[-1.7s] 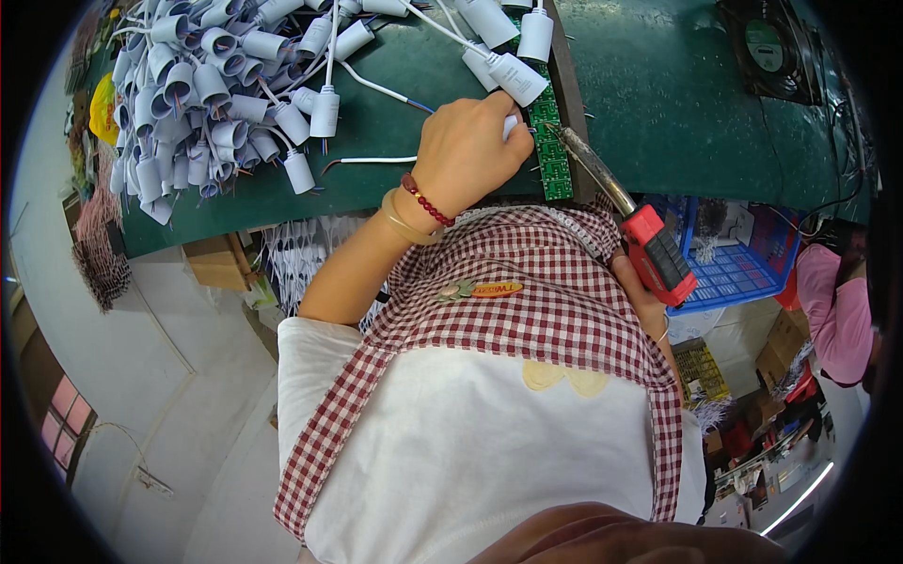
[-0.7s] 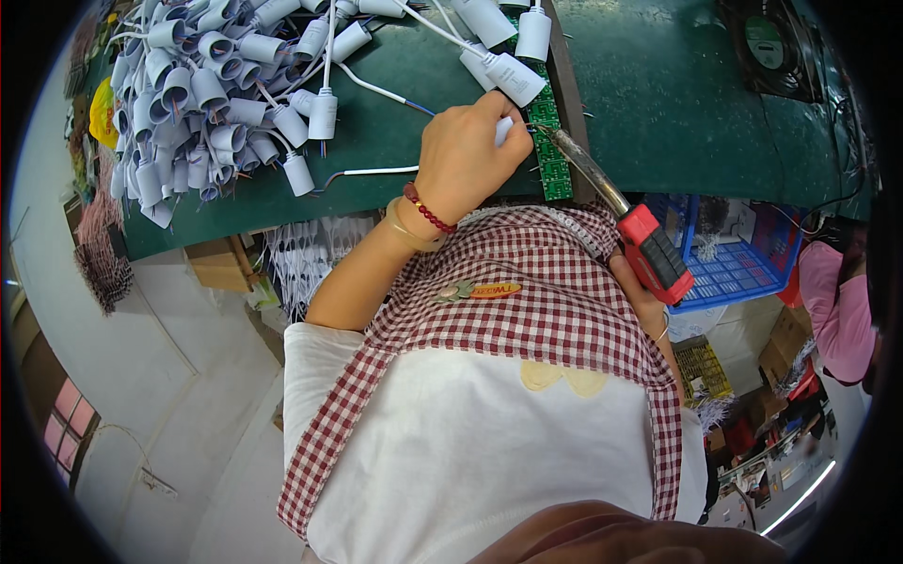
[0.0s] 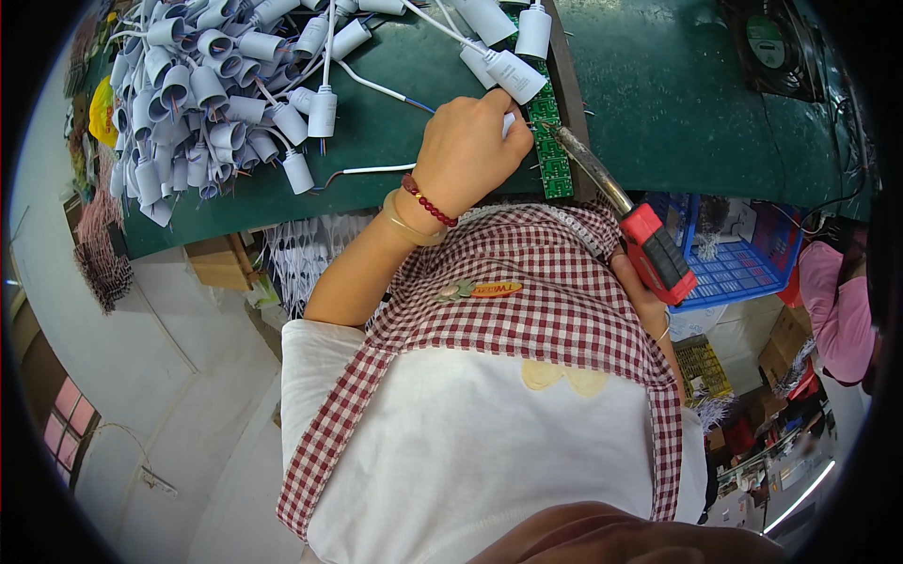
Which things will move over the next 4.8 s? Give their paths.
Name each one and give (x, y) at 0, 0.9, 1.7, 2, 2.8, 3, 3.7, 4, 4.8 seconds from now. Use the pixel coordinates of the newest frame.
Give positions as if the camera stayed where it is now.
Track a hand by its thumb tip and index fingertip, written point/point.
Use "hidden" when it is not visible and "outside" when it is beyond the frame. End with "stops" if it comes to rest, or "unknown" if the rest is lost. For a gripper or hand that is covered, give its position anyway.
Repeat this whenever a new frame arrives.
red soldering gun: (646, 234) (646, 234) (646, 234) (640, 235) (654, 234) (669, 235) (701, 237) (847, 266) (856, 239)
right hand: (612, 259)/(621, 248) (611, 258)/(621, 244) (610, 260)/(621, 245) (605, 260)/(617, 249) (615, 256)/(625, 245) (627, 256)/(634, 242) (657, 252)/(666, 236) (818, 249)/(829, 232) (831, 209)/(836, 201)

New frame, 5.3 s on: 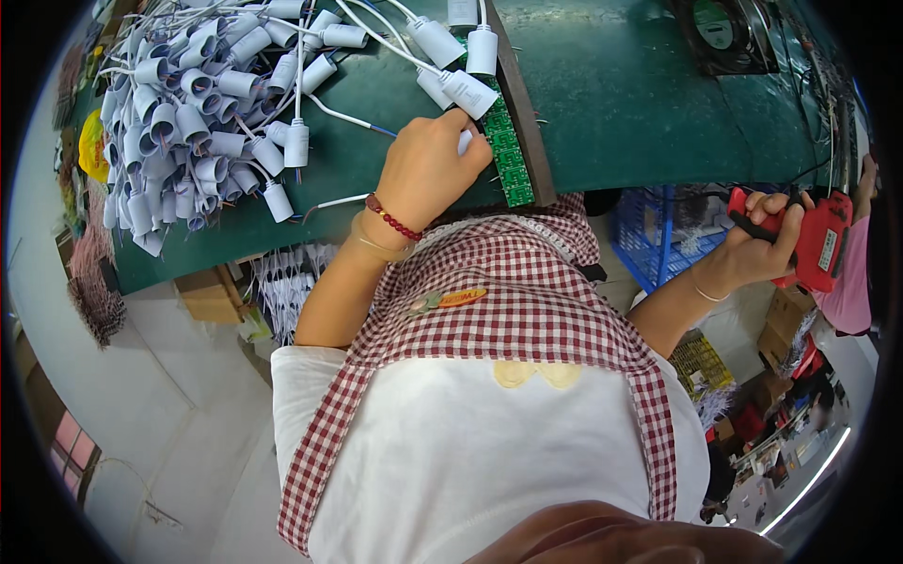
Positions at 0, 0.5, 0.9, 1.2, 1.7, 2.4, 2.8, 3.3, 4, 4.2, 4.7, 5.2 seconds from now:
red soldering gun: (825, 226) (819, 227) (815, 233) (811, 213) (765, 215) (688, 236) (670, 233) (658, 234) (617, 238) (620, 241) stops
white lamp socket with cord: (464, 141) (482, 127) (499, 113) stops
white lamp socket with cord: (296, 145) (296, 145) (338, 146) (392, 148) (462, 154) (460, 170) (473, 168) (469, 168) (473, 153) stops
left hand: (478, 138)/(466, 132) (474, 129)/(514, 112) (302, 113)/(318, 81) (394, 144)/(399, 101) (480, 152)/(465, 145) (484, 159)/(479, 150) (490, 167)/(482, 156) (482, 158)/(478, 156) stops
right hand: (796, 209)/(801, 194) (789, 210)/(797, 195) (783, 219)/(790, 202) (780, 200)/(785, 178) (720, 223)/(733, 196) (647, 262)/(656, 228) (630, 262)/(639, 228) (620, 264)/(626, 233) (590, 271)/(595, 258) stops

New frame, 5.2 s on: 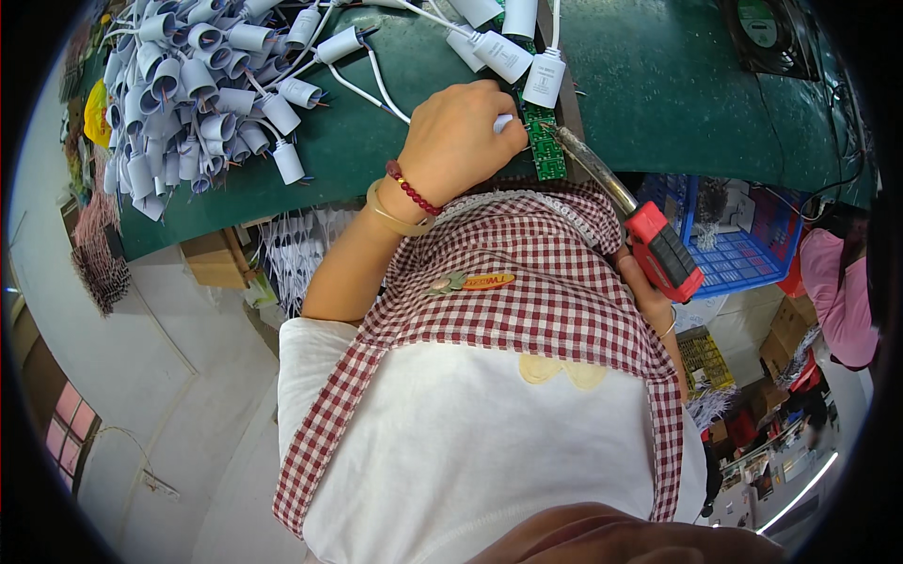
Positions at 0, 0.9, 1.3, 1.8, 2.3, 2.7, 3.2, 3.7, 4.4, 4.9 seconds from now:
red soldering gun: (653, 233) (658, 232) (676, 228) (680, 224) (696, 223) (704, 221) (706, 225) (693, 223) (651, 240) (646, 247)
white lamp socket with cord: (501, 124) (502, 127) (500, 134) (501, 96) (484, 112) stops
white lamp socket with cord: (339, 44) (339, 44) (339, 44) (339, 44) (258, 93) (192, 150) (138, 217) (499, 154) (502, 144) (505, 140)
left hand: (514, 125)/(499, 125) (511, 126)/(500, 124) (482, 147)/(483, 126) (482, 112)/(488, 95) (346, 3)/outside (230, 8)/outside (108, 211)/(119, 187) (516, 153)/(503, 149) (517, 140)/(504, 136) (519, 138)/(508, 135)
right hand: (619, 258)/(625, 248) (622, 261)/(626, 250) (638, 253)/(637, 246) (639, 249)/(646, 221) (655, 245)/(667, 212) (662, 243)/(673, 208) (666, 245)/(676, 215) (652, 247)/(662, 215) (618, 267)/(624, 258) (616, 273)/(623, 259)

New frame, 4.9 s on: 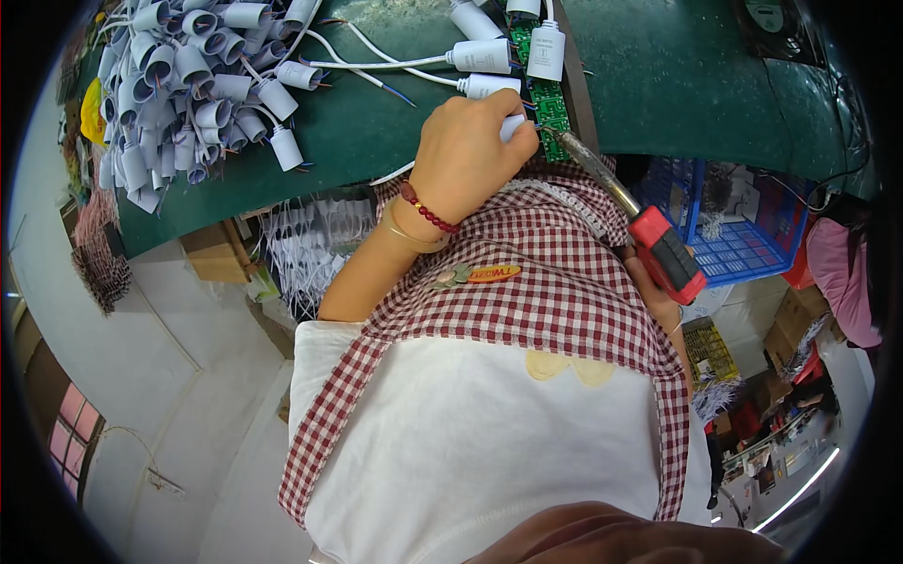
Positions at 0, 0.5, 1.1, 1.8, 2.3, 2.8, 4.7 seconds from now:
red soldering gun: (655, 237) (673, 234) (660, 236) (671, 242) (667, 238) (689, 232) (718, 210)
white lamp socket with cord: (511, 127) (512, 125) (515, 124) (517, 124) (518, 124) (522, 124) (526, 89)
right hand: (625, 263)/(632, 249) (633, 263)/(637, 250) (624, 260)/(633, 248) (632, 265)/(638, 252) (628, 263)/(634, 251) (645, 253)/(648, 244) (675, 227)/(685, 195)

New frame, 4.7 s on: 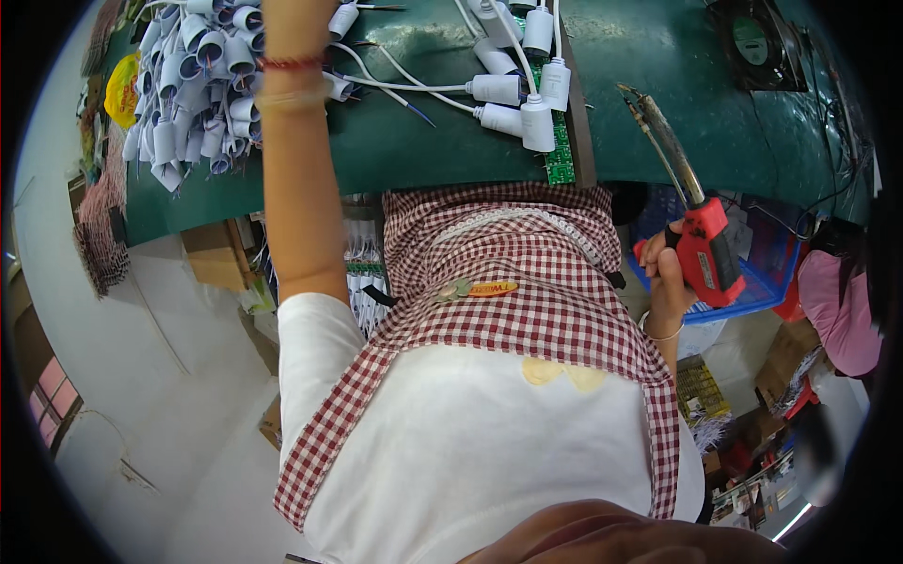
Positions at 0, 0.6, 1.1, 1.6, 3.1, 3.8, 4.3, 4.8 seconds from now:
red soldering gun: (704, 233) (698, 251) (665, 266) (656, 267) (652, 267) (663, 269) (662, 267) (673, 264)
left hand: outside (537, 180)/(526, 171) (534, 165)/(529, 163) (532, 164)/(522, 161) stops
right hand: (664, 250)/(674, 221) (658, 272)/(669, 241) (628, 290)/(632, 277) (620, 292)/(625, 283) (618, 294)/(625, 282) (624, 294)/(628, 285) (625, 290)/(629, 281) (634, 285)/(639, 266)

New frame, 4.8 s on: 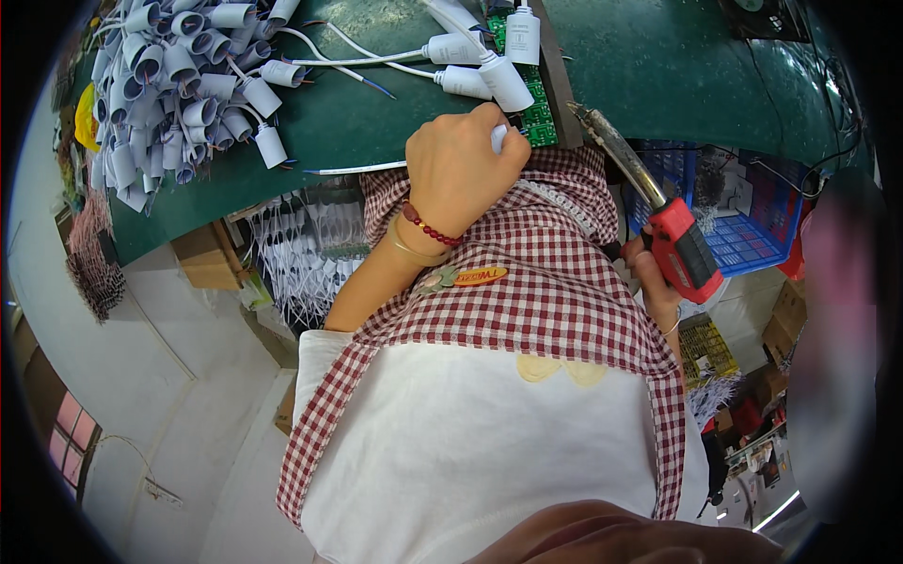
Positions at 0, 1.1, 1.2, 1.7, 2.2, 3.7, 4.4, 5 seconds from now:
red soldering gun: (676, 231) (745, 234) (751, 228) (765, 235) (770, 204) (796, 170) (797, 208) (800, 215)
green circuit board strip: (532, 82) (516, 74) (520, 70) (513, 77) (505, 77) (308, 261) hidden hidden
white lamp socket with cord: (498, 138) (477, 145) (477, 145) (471, 147) hidden hidden hidden hidden
left hand: (510, 132)/(498, 131) (584, 162)/(563, 98) (592, 164)/(592, 100) (526, 40)/(509, 29) (536, 49)/(509, 34) (304, 248)/(282, 270) (357, 191)/(352, 198) outside
right hand: (635, 255)/(639, 234) (707, 236)/(721, 213) (713, 231)/(726, 207) (730, 231)/(745, 211) (732, 202)/(744, 181) (747, 169)/(756, 127) (756, 194)/(769, 165) (771, 216)/(772, 186)

